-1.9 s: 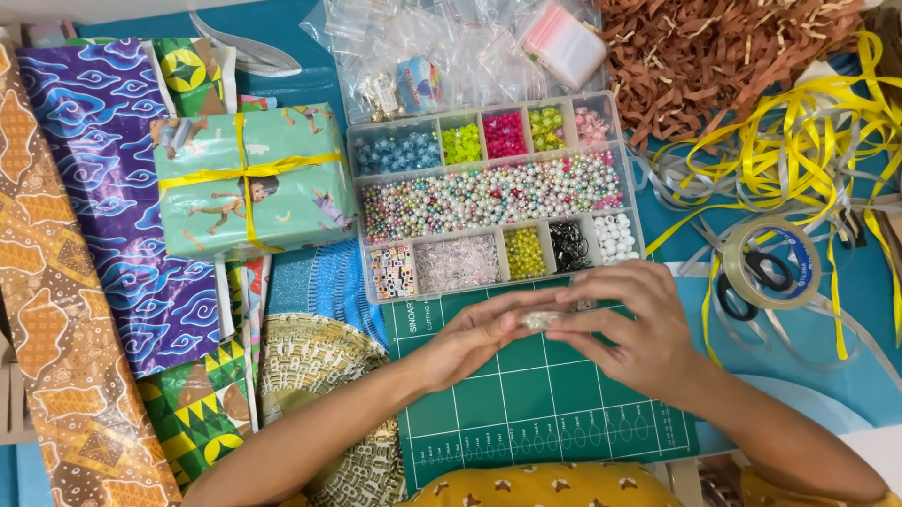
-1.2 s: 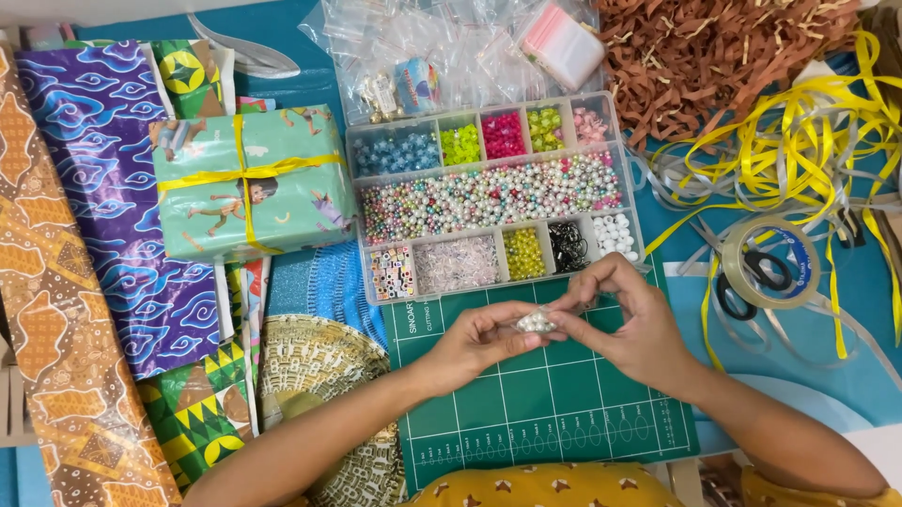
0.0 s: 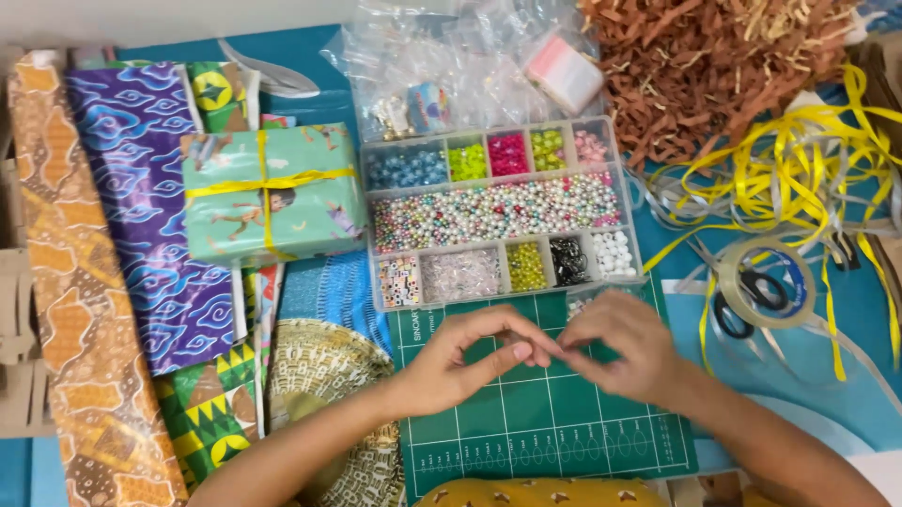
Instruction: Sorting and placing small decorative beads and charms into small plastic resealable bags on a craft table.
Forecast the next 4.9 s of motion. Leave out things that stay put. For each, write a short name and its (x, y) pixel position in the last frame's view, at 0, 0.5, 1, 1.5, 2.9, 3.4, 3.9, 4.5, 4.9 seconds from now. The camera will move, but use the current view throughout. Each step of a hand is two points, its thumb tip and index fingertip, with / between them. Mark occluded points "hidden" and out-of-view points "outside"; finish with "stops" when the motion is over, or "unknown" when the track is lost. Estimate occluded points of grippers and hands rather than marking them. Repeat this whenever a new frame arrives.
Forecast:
small clear zip bag: hidden hidden hidden hidden (574, 380) (537, 358) (545, 367) (541, 368) (535, 365)
left hand: (532, 353)/(554, 348) (145, 197)/(102, 224) (189, 272)/(164, 255) (464, 113)/(433, 85) (568, 425)/(575, 332) (549, 411)/(543, 332) (558, 404)/(563, 353) (561, 399)/(560, 344) (555, 388)/(559, 348)
right hand: (556, 350)/(564, 348) (497, 401)/(493, 395) (499, 403)/(496, 396) (505, 402)/(500, 395) (576, 359)/(591, 334) (736, 293)/(741, 290) (549, 414)/(548, 391) (549, 394)/(550, 375) (543, 404)/(536, 383)

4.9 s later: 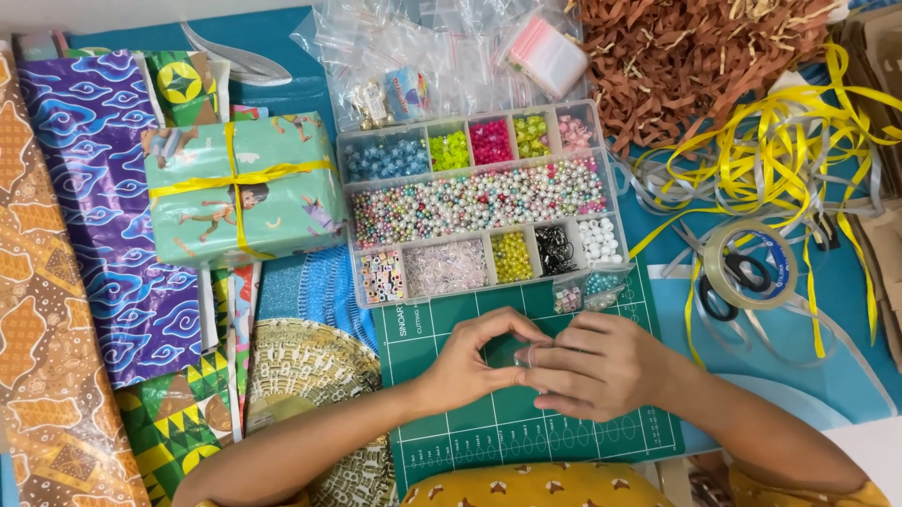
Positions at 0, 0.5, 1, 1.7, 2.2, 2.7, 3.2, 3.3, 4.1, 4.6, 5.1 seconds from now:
small clear zip bag: (523, 358) (519, 344) (527, 346) (515, 335) (527, 322) (523, 319) (523, 320) (523, 321) (524, 324) (551, 324) (598, 325)
metal charm with black cord loop: hidden hidden hidden (567, 257) (551, 301) (534, 310) (523, 322) (524, 322) (523, 325) (551, 330) (603, 328)
left hand: (545, 380)/(547, 338) (546, 369)/(556, 327) (544, 352)/(563, 344) (510, 312)/(554, 334) (517, 312)/(544, 310) (512, 307)/(543, 306) (513, 307)/(542, 312) (513, 306)/(545, 310) (523, 323)/(544, 312) (549, 354)/(569, 356) (547, 362)/(563, 354)
right hand: (532, 398)/(525, 376) (543, 359)/(529, 358) (541, 313)/(562, 262) (607, 262)/(576, 260) (598, 304)/(562, 301) (569, 336)/(537, 307) (563, 337)/(545, 310) (549, 343)/(545, 318) (536, 328)/(537, 324) (572, 312)/(574, 281) (628, 327)/(621, 324)

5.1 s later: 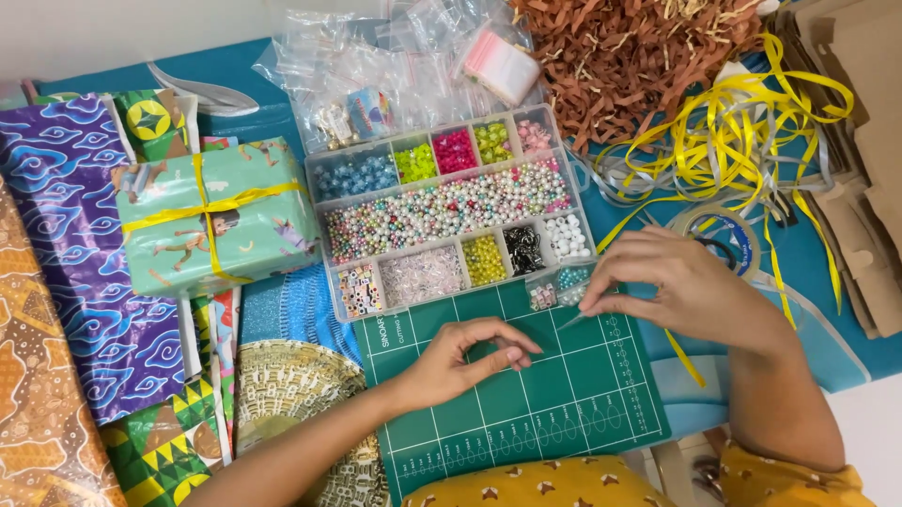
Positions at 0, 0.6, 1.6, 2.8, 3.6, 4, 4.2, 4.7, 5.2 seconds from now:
metal charm with black cord loop: (576, 321) (578, 340) stops
small clear zip bag: hidden hidden hidden (507, 379) (515, 366) (518, 372) (497, 360) (504, 358) (505, 368)
left hand: (519, 357)/(535, 349) (520, 360)/(534, 352) (493, 333)/(516, 335) (497, 363)/(495, 356) (494, 397)/(528, 351) (497, 397)/(529, 361) (495, 369)/(518, 345) (502, 375)/(519, 350) (513, 397)/(529, 368)
right hand: (593, 316)/(587, 314) (587, 249)/(580, 242) (399, 77)/(363, 70) (515, 415)/(518, 398) (518, 379)/(525, 360) (539, 388)/(535, 381) (623, 350)/(627, 343) (527, 391)/(510, 365) (501, 426)/(502, 365)

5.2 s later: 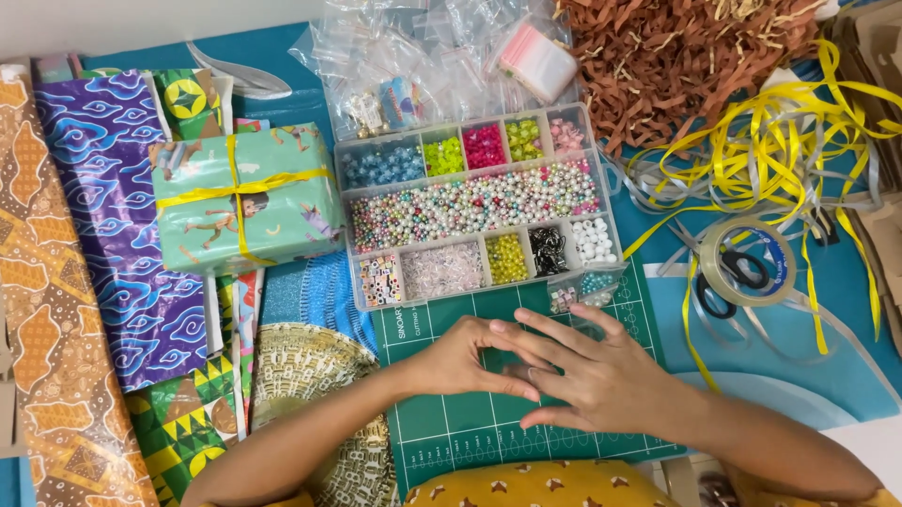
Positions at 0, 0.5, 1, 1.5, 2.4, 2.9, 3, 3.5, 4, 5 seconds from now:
small clear zip bag: (524, 369) (533, 371) (534, 363) (527, 358) (523, 352) (516, 348) stops
left hand: (531, 398)/(549, 371) (529, 389)/(548, 361) (520, 384)/(542, 346) (520, 373)/(541, 345) (513, 363)/(543, 335) (507, 357)/(539, 332) stops
right hand: (516, 426)/(521, 366) (524, 404)/(521, 369) (534, 382)/(531, 365) (690, 261)/(690, 271) (487, 149)/(470, 155) (475, 150)/(431, 164) (462, 154)/(429, 170) (445, 165)/(429, 171) (439, 162)/(433, 179) (450, 198)/(437, 175)

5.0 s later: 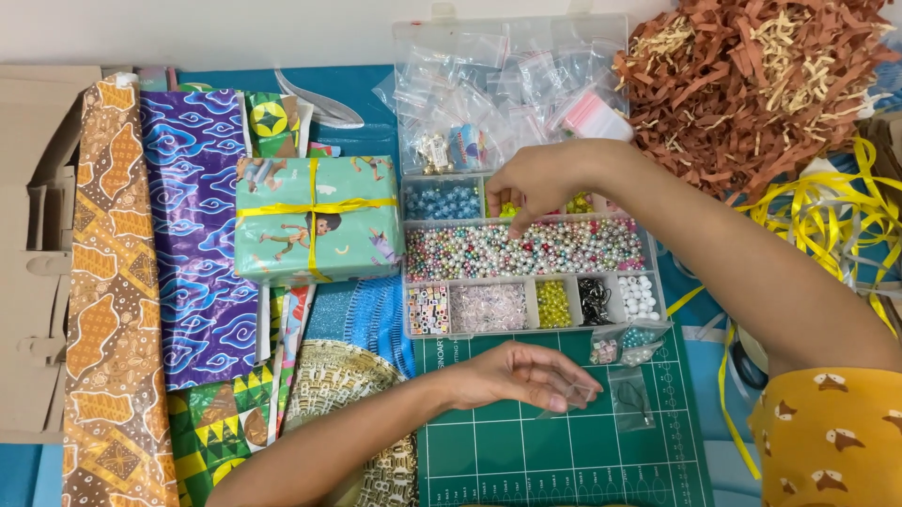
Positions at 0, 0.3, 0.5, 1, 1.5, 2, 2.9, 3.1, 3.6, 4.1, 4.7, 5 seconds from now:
small clear zip bag: (569, 397) (570, 397) (571, 397) (570, 397) (565, 390) (567, 387) (564, 380) stops
handful of lime green beads: hidden hidden hidden (505, 205) (499, 204) (579, 324) (584, 357) (586, 356) (580, 360) (563, 389) stops
left hand: (560, 405)/(591, 383) (560, 405)/(591, 383) (560, 404)/(592, 382) (559, 404)/(593, 382) (564, 396)/(593, 373) (568, 385)/(596, 368) (567, 373)/(589, 363) stops
right hand: (511, 242)/(497, 219) (504, 222)/(499, 220) (508, 208)/(499, 220) (513, 224)/(498, 220) (498, 214)/(491, 207) (586, 331)/(577, 320) (593, 361)/(590, 351) (594, 359)/(588, 351) (597, 359)/(583, 356) stops

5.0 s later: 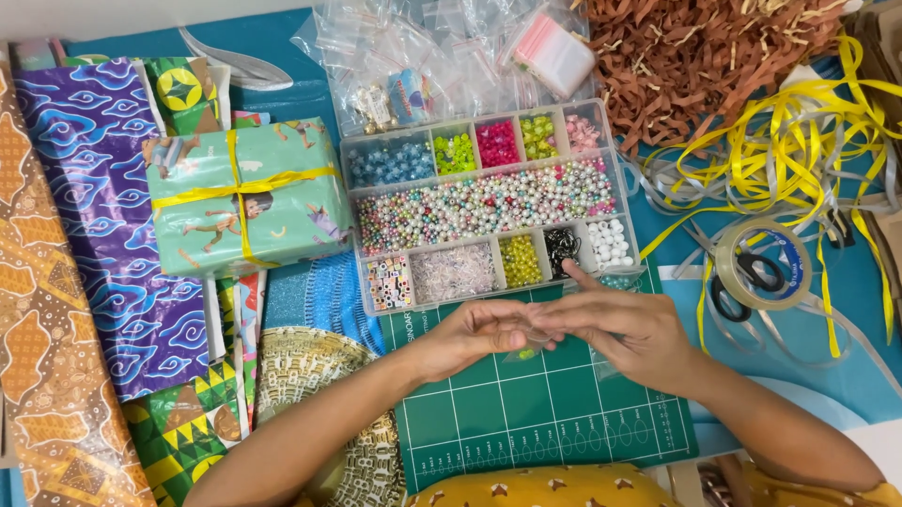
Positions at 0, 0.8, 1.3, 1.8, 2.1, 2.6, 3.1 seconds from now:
right hand: (562, 325)/(542, 319) (559, 319)/(540, 311) (557, 321)/(532, 315) (556, 327)/(535, 319) (550, 327)/(529, 318) (554, 320)/(526, 309) (555, 322)/(522, 309)

